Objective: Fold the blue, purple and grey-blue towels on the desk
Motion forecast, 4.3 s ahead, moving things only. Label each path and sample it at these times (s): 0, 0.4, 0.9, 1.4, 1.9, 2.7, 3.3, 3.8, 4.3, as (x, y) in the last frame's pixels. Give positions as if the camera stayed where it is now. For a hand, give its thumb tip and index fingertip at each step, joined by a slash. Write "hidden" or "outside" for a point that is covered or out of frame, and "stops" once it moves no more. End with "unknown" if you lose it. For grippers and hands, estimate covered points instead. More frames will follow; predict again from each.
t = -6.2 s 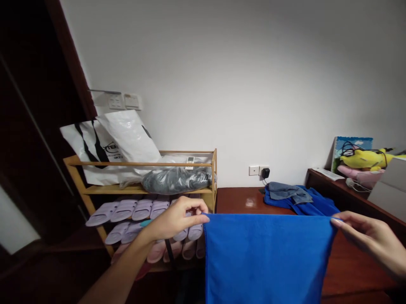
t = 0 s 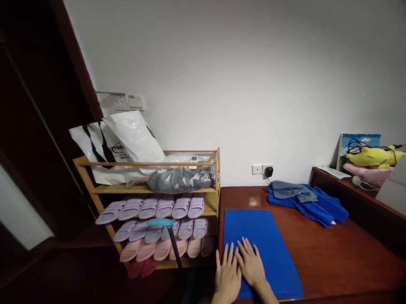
left hand: (241, 264)/(240, 247) (239, 263)/(239, 245) (236, 255)/(238, 239) (235, 236)/(232, 225) (230, 238)/(231, 226) (237, 223)/(234, 214) (247, 241)/(244, 226) (246, 275)/(246, 253) (246, 271)/(243, 249)
right hand: (240, 253)/(241, 239) (271, 247)/(280, 236) (251, 247)/(254, 233) (272, 237)/(279, 227) (236, 229)/(238, 219) (245, 222)/(248, 213) (259, 243)/(263, 228) (256, 268)/(260, 249) (261, 268)/(265, 248)

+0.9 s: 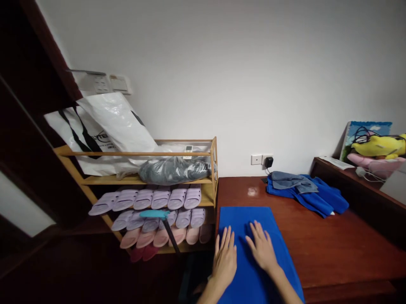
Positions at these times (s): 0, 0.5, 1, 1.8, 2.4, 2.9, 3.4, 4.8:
folded bright blue towel: (253, 246) (253, 246) (253, 246) (253, 246) (253, 246) (253, 246) (253, 246) (239, 200)
left hand: (232, 248)/(234, 232) (231, 229)/(228, 217) (226, 230)/(227, 218) (233, 215)/(231, 206) (243, 234)/(241, 218) (241, 267)/(241, 246) (241, 264)/(239, 242) (233, 222)/(232, 211)
right hand: (247, 240)/(250, 226) (269, 229)/(276, 219) (232, 221)/(235, 212) (241, 214)/(245, 205) (255, 235)/(260, 220) (252, 260)/(256, 241) (257, 260)/(261, 241) (250, 220)/(254, 209)

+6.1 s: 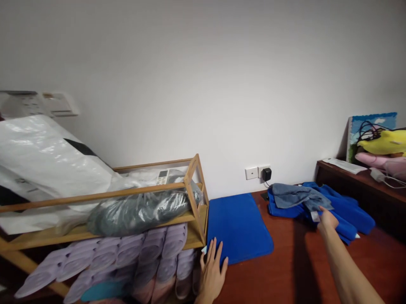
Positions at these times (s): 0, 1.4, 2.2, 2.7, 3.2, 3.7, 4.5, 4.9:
grey-blue HAPPY LIFE towel: hidden (318, 302) outside outside outside outside outside outside
left hand: (222, 259)/(222, 243) outside outside outside outside outside outside unknown

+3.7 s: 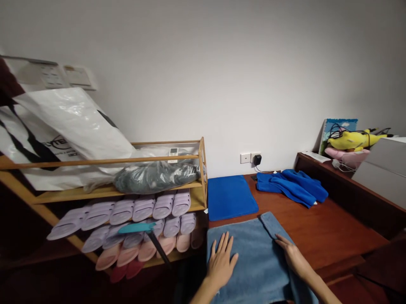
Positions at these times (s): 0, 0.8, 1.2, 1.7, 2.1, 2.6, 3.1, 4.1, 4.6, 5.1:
grey-blue HAPPY LIFE towel: (254, 260) (263, 263) (275, 261) (272, 261) (272, 258) (272, 249) (274, 250) (272, 248) (266, 252) (267, 243)
right hand: (287, 250)/(275, 240) (269, 250)/(271, 234) (328, 243)/(319, 233) (307, 235)/(308, 222) (300, 234)/(303, 229) (311, 211)/(307, 202) (306, 228)/(306, 220) (326, 221)/(325, 219) (315, 210)/(317, 211) (316, 200)/(317, 202)

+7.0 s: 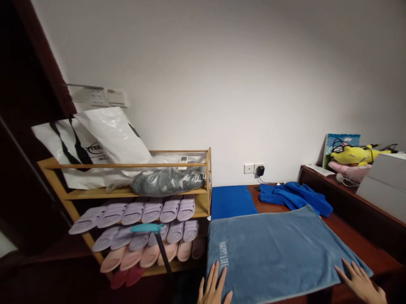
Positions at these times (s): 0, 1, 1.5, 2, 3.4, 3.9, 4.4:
grey-blue HAPPY LIFE towel: (276, 249) (276, 249) (276, 249) (276, 249) (268, 245) (276, 242) (296, 241)
left hand: (225, 294)/(226, 268) (223, 295)/(226, 273) (220, 290)/(231, 267) (227, 293)/(232, 266) (260, 210)/(257, 206) (269, 206)/(266, 204) (260, 188)/(257, 187)
right hand: (342, 275)/(335, 256) (324, 277)/(317, 262) (314, 242)/(314, 232) (299, 244)/(302, 229) (299, 193)/(294, 183) (304, 190)/(299, 186) (363, 240)/(363, 233)

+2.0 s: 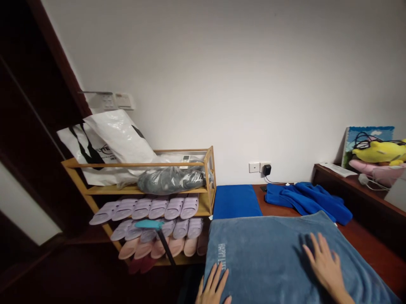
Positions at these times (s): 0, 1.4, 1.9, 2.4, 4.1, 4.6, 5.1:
grey-blue HAPPY LIFE towel: (285, 258) (271, 248) (280, 248) (300, 250) (253, 228) (255, 240) (260, 275)
left hand: (221, 296)/(228, 270) (262, 212)/(259, 207) (272, 208)/(269, 205) (256, 190)/(255, 189) (206, 201)/(205, 201) (195, 210)/(196, 209) (175, 233)/(177, 234)
right hand: (305, 253)/(309, 236) (305, 197)/(299, 185) (311, 193)/(306, 188) (384, 264)/(387, 254) (311, 208)/(311, 200) (325, 226)/(327, 223) (358, 246)/(358, 236)

